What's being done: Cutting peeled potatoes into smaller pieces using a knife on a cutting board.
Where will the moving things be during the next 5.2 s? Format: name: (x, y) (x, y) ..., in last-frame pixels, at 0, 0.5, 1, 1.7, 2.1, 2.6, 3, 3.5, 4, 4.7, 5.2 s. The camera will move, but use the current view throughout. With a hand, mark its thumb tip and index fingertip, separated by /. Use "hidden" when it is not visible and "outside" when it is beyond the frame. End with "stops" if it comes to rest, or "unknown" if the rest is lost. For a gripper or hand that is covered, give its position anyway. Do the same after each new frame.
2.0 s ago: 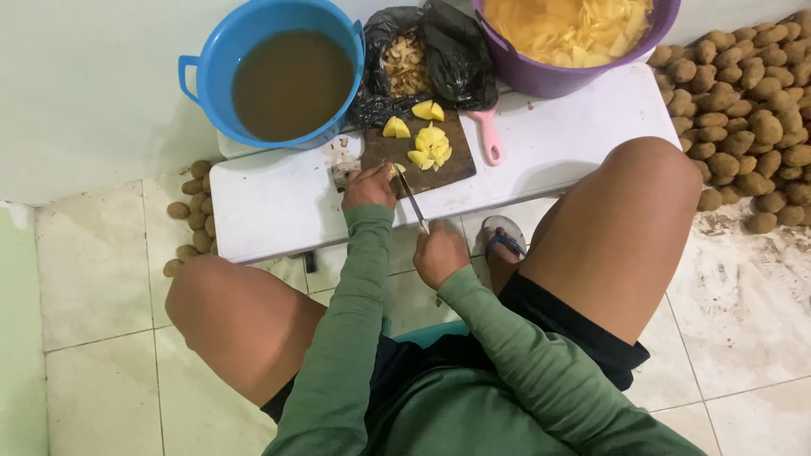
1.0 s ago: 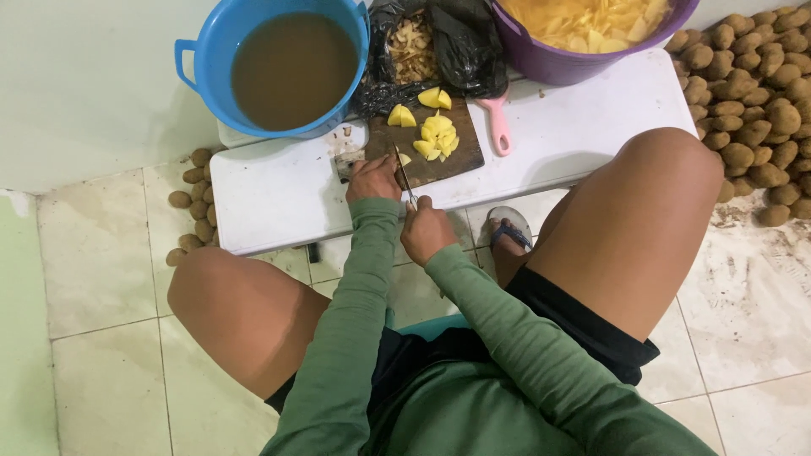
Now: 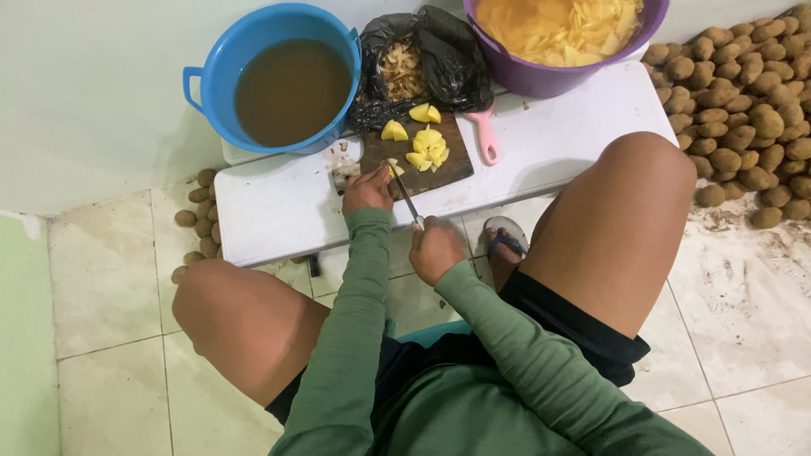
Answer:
right hand: (417, 227)/(425, 234) (404, 217)/(413, 226) (428, 241)/(433, 247) (412, 227)/(421, 235) (405, 217)/(414, 224) (423, 235)/(432, 242) (412, 230)/(421, 237) (409, 227)/(418, 232) (425, 243)/(432, 247) (403, 219)/(413, 225) (425, 242)/(433, 245)

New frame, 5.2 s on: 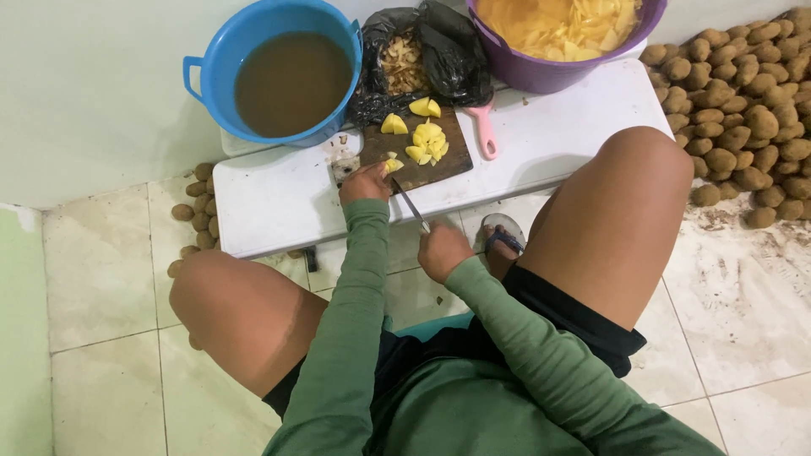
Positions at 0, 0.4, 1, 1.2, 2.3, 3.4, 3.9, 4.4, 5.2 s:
kitchen knife: (412, 206) (405, 198) (401, 192) (409, 204) (400, 192) (403, 197) (406, 200) (405, 201) (408, 207)
right hand: (424, 234)/(431, 238) (415, 224)/(425, 228) (408, 222)/(417, 225) (420, 233)/(428, 237) (408, 222)/(417, 225) (412, 227)/(421, 230) (414, 228)/(424, 232) stops

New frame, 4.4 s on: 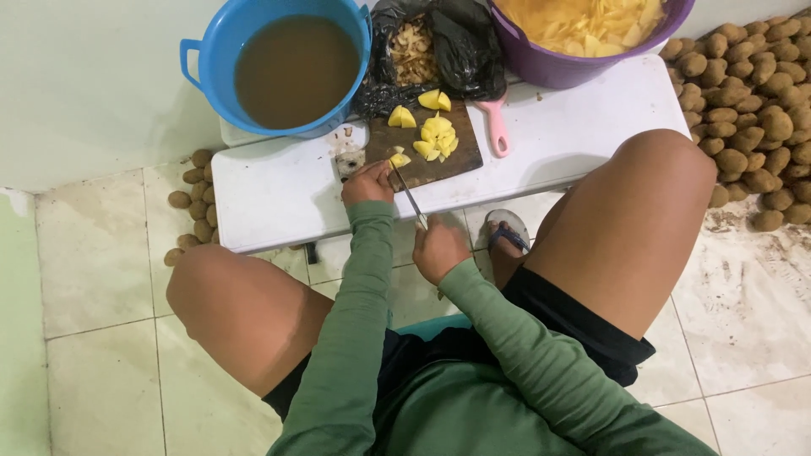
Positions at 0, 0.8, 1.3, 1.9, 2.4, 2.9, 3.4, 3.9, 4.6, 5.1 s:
right hand: (419, 231)/(429, 231) (422, 232)/(431, 236) (420, 227)/(428, 230) (419, 229)/(429, 235) (418, 233)/(427, 234) (408, 218)/(418, 224) (420, 234)/(430, 237) (409, 220)/(419, 225) (423, 240)/(433, 241) (412, 231)/(422, 232)

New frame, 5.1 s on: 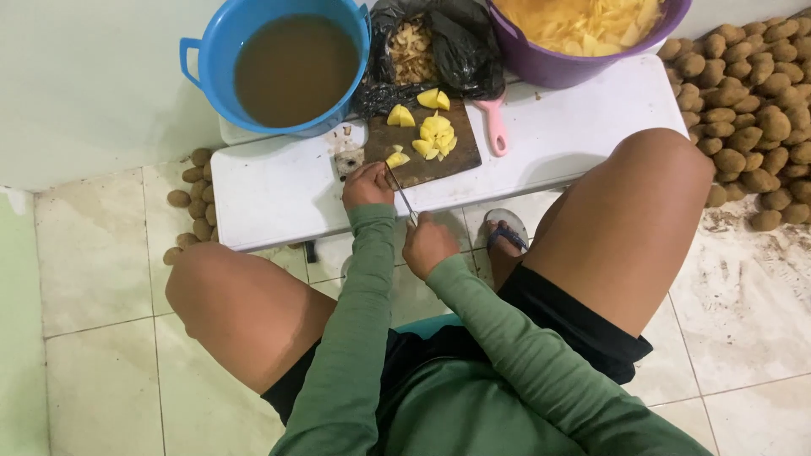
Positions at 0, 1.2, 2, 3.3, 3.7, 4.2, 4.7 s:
kitchen knife: (403, 196) (402, 196) (410, 206) (401, 193) (417, 214) (401, 196) (418, 180)
peeled potato piece: (397, 160) (397, 161) (397, 162) (396, 160) (396, 160) (396, 160) (413, 140)
left hand: (380, 172)/(382, 166) (380, 171)/(382, 166) (381, 170)/(383, 167) (377, 170)/(380, 166) (382, 170)/(383, 167) (376, 182)/(367, 181) (373, 184)/(368, 182)
right hand: (410, 229)/(420, 230) (409, 226)/(419, 230) (418, 238)/(429, 242) (407, 221)/(418, 226) (427, 243)/(436, 245) (413, 221)/(420, 214) (422, 203)/(433, 204)

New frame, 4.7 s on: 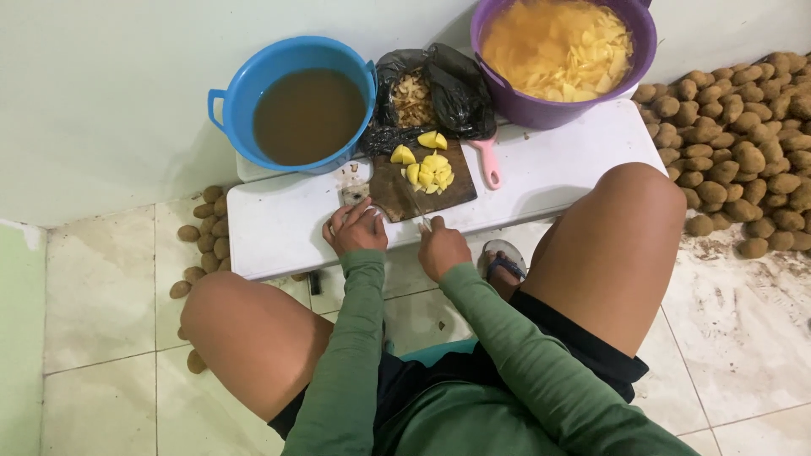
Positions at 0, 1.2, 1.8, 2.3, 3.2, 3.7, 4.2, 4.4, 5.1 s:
kitchen knife: (419, 210) (432, 195) (435, 204) (420, 217) (414, 210) (413, 210) (412, 210) (409, 208) (418, 217)
peeled potato wedge: (397, 155) (396, 154) (394, 178) (391, 194) stops
left hand: (378, 215)/(373, 214) (399, 159)/(394, 147) (389, 190)/(398, 168) (391, 199)/(390, 190) stops
right hand: (424, 232)/(434, 233) (447, 226)/(445, 223) (446, 230)/(446, 226) (432, 239)/(432, 234) (423, 234)/(425, 229) (421, 231)/(424, 230) (418, 237)/(424, 235) (414, 232)/(420, 234) (432, 246)/(437, 245)

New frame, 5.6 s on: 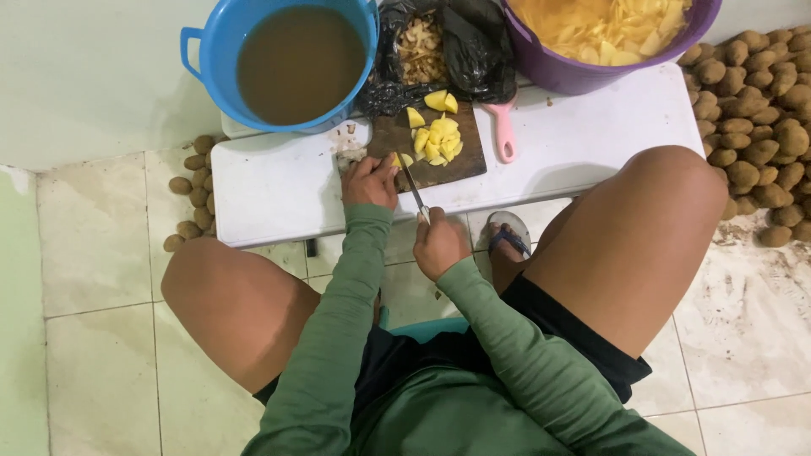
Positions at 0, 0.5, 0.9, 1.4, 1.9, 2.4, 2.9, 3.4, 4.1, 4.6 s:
kitchen knife: (416, 191) (412, 189) (410, 187) (404, 183) (419, 208) (412, 198) (406, 190) (402, 184) (416, 203) (408, 195)
left hand: (397, 166)/(395, 155) (398, 159)/(390, 163) (396, 161)/(393, 160) (400, 164)/(394, 167) (401, 168)/(394, 164) (397, 168)/(393, 164) (395, 165)/(390, 171) (396, 166)/(390, 176) (397, 169)/(391, 161) (395, 168)/(389, 169)
right hand: (424, 219)/(430, 220) (421, 216)/(426, 218) (416, 215)/(425, 217) (408, 209)/(416, 213) (431, 245)/(436, 240) (424, 231)/(430, 228) (414, 221)/(421, 227) (405, 208)/(415, 217) (425, 237)/(434, 236) (414, 223)/(423, 231)

